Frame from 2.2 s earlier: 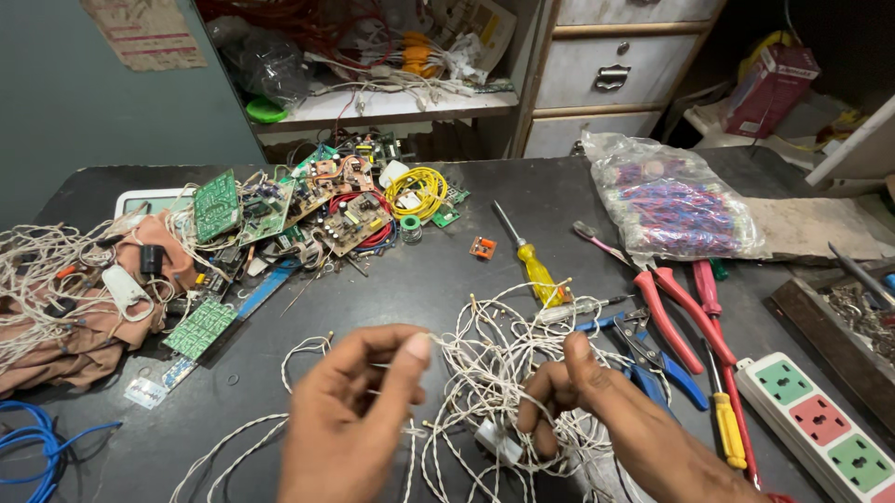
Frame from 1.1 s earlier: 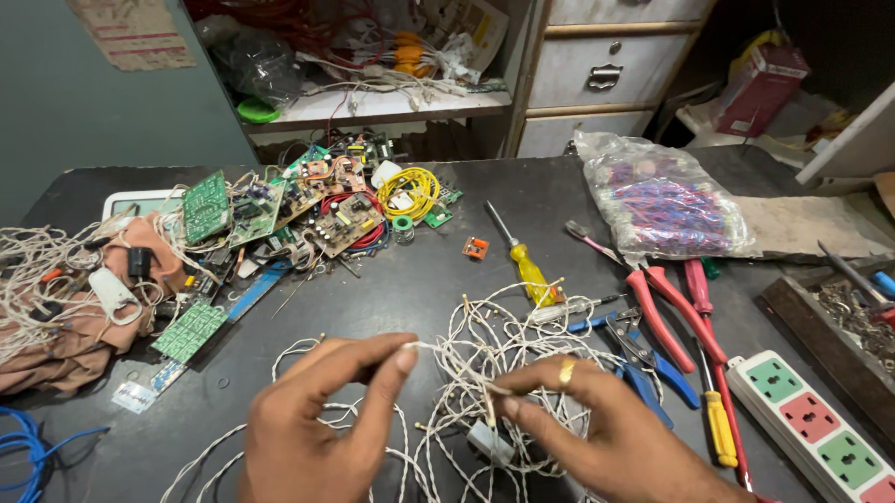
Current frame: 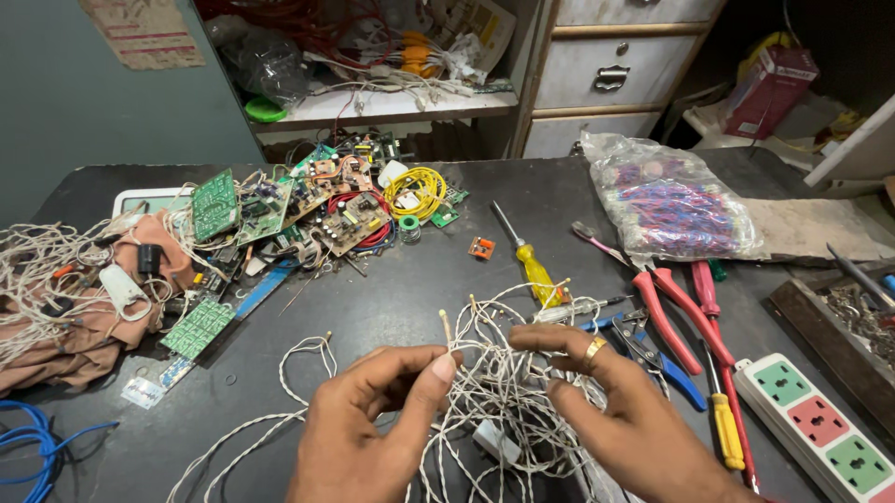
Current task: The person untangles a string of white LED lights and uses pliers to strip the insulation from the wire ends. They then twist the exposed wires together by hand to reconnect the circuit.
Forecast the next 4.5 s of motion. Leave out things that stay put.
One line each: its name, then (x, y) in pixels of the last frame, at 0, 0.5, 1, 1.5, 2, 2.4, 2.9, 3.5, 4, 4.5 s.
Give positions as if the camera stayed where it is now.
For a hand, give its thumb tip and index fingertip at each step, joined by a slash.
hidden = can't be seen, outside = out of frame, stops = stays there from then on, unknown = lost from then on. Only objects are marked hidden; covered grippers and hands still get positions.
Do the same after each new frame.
white LED light string: (498, 374) (493, 374) (493, 375) (499, 374) (500, 372) (502, 358) (501, 365) (499, 356) (521, 375) (519, 372)
left hand: (445, 372)/(454, 357) (418, 367)/(431, 356) (426, 351)/(427, 356) (425, 340)/(424, 325) (435, 343)/(452, 340) (462, 356)/(473, 348) (456, 352)/(467, 348) (486, 367)/(499, 364) (515, 395)/(522, 378) (513, 396)/(519, 385)
right hand: (547, 390)/(519, 345) (531, 382)/(524, 365) (529, 405)/(519, 395) (510, 420)/(507, 425) (482, 456)/(473, 433) (488, 425)/(476, 405) (464, 446)/(466, 423) (514, 380)/(520, 380) (541, 365)/(530, 360) (546, 357)/(529, 361)

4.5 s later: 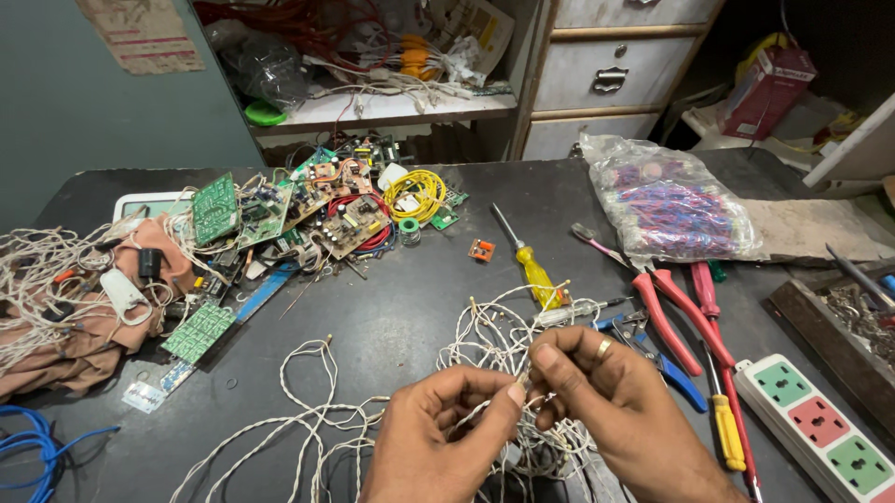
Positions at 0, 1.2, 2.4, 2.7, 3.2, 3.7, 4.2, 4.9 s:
white LED light string: (520, 374) (509, 389) (498, 363) (511, 400) (511, 386) (503, 372) (509, 393) (518, 389)
left hand: (515, 398)/(520, 388) (502, 379)/(507, 360) (482, 365)/(485, 351) (508, 389)/(511, 373) (478, 369)/(481, 355) (459, 354)/(456, 347) (500, 379)/(495, 370) (506, 381)/(500, 373)
right hand: (546, 360)/(530, 363) (528, 388)/(522, 351) (516, 441)/(498, 397) (534, 381)/(525, 364) (548, 370)/(534, 356) (499, 443)/(481, 428) (528, 385)/(517, 369) (565, 350)/(542, 340)

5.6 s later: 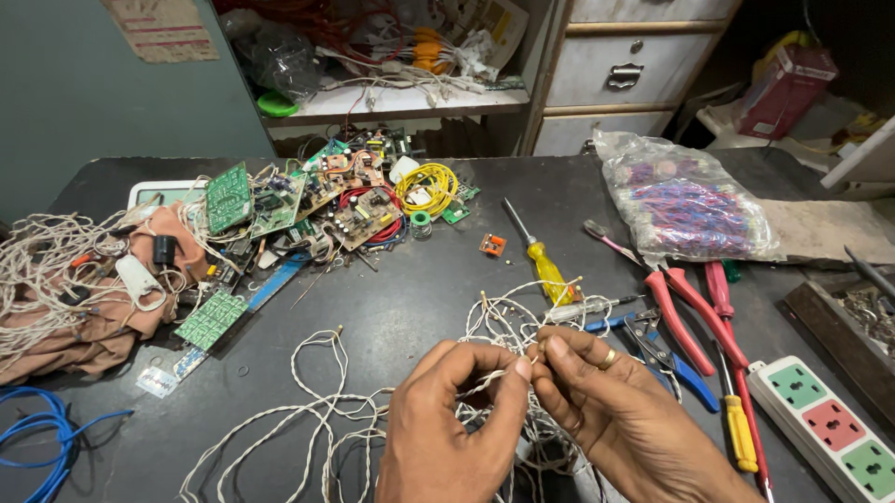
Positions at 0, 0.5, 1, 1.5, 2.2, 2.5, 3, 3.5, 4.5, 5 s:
left hand: (520, 371)/(515, 362) (515, 367)/(515, 356) (512, 370)/(513, 358) (516, 364)/(511, 351) (525, 367)/(526, 338) (529, 368)/(530, 342) (524, 366)/(518, 346) (520, 372)/(517, 345) (538, 375)/(525, 344) (529, 370)/(521, 343)
right hand: (567, 352)/(545, 344) (567, 353)/(547, 345) (566, 355)/(545, 343) (559, 354)/(540, 339) (568, 351)/(555, 328) (566, 358)/(555, 331) (560, 360)/(551, 340) (561, 357)/(551, 341) (574, 356)/(554, 343) (575, 348)/(558, 327)

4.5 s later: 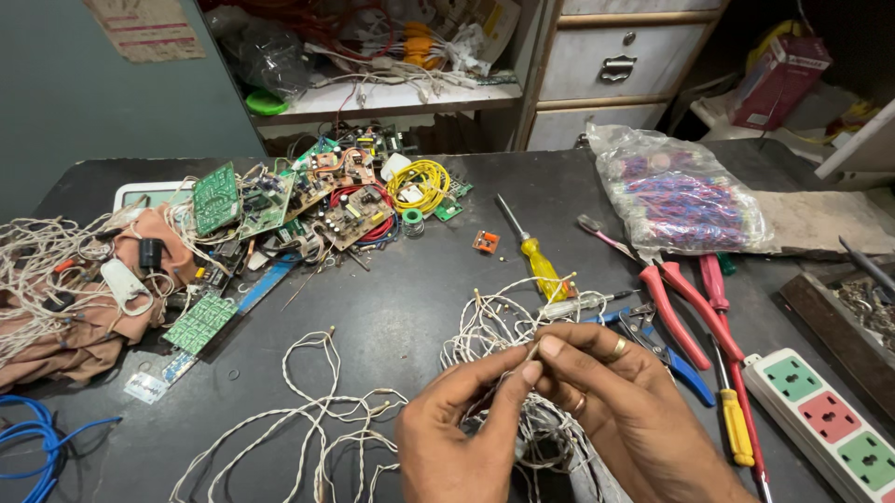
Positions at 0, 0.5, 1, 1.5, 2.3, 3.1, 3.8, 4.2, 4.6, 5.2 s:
left hand: (530, 372)/(517, 340) (520, 367)/(513, 340) (519, 371)/(515, 333) (520, 371)/(521, 343) (521, 375)/(511, 353) (520, 369)/(517, 359) (522, 373)/(512, 367) (519, 371)/(517, 369) (520, 372)/(515, 367) (518, 375)/(504, 369)
right hand: (567, 352)/(546, 339) (568, 343)/(551, 323) (562, 353)/(536, 343) (551, 367)/(530, 353) (551, 358)/(531, 349) (568, 342)/(544, 327) (565, 349)/(550, 318) (565, 354)/(553, 310) (565, 355)/(555, 311) (559, 357)/(556, 317)

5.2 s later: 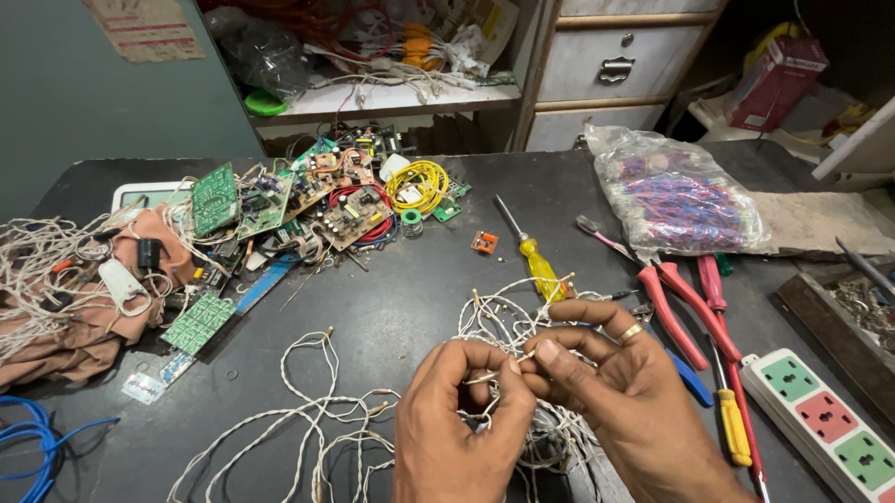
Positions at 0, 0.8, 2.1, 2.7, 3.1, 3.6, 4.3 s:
white LED light string: (540, 405) (529, 362) (524, 382) (523, 392) (517, 385) (506, 372) (530, 393)
left hand: (516, 374)/(502, 368) (518, 369)/(512, 357) (511, 359)/(516, 354) (508, 357)/(515, 349) (507, 352)/(512, 347) (478, 343)/(485, 339) (521, 368)/(524, 363)
right hand: (557, 356)/(554, 317) (555, 357)/(561, 336) (549, 367)/(533, 346) (531, 375)/(530, 351) (540, 372)/(540, 342) (562, 358)/(541, 333) (551, 372)/(537, 352)

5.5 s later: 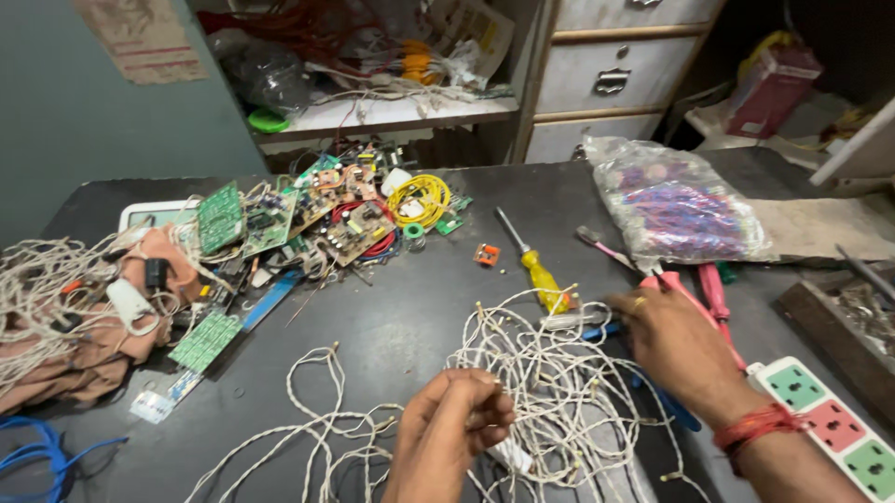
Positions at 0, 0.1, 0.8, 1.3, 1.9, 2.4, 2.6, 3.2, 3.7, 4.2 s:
white LED light string: (526, 386) (525, 383) (526, 378) (525, 404) (525, 400) (515, 405) (512, 404) (513, 395) (524, 407) (528, 402)
clear tester screwdriver: (579, 317) (577, 316) (719, 268) (628, 352) (632, 388) (607, 408) (605, 411) (595, 388) (631, 394) (650, 422)
left hand: (476, 379)/(492, 387) (477, 378)/(492, 385) (479, 380)/(496, 374) (482, 373)/(497, 372) (483, 368)/(503, 365) (492, 369)/(508, 367) (493, 368)/(502, 364) (506, 374)/(505, 361) (507, 385)/(499, 356) (508, 393)/(499, 370)
right hand: (635, 326)/(611, 301) (631, 324)/(611, 301) (670, 310)/(666, 286) (563, 374)/(569, 346) (549, 383)/(568, 355) (546, 385)/(557, 370) (546, 386)/(557, 375) (559, 370)/(556, 369) (573, 376)/(589, 361) (557, 397)/(579, 378)

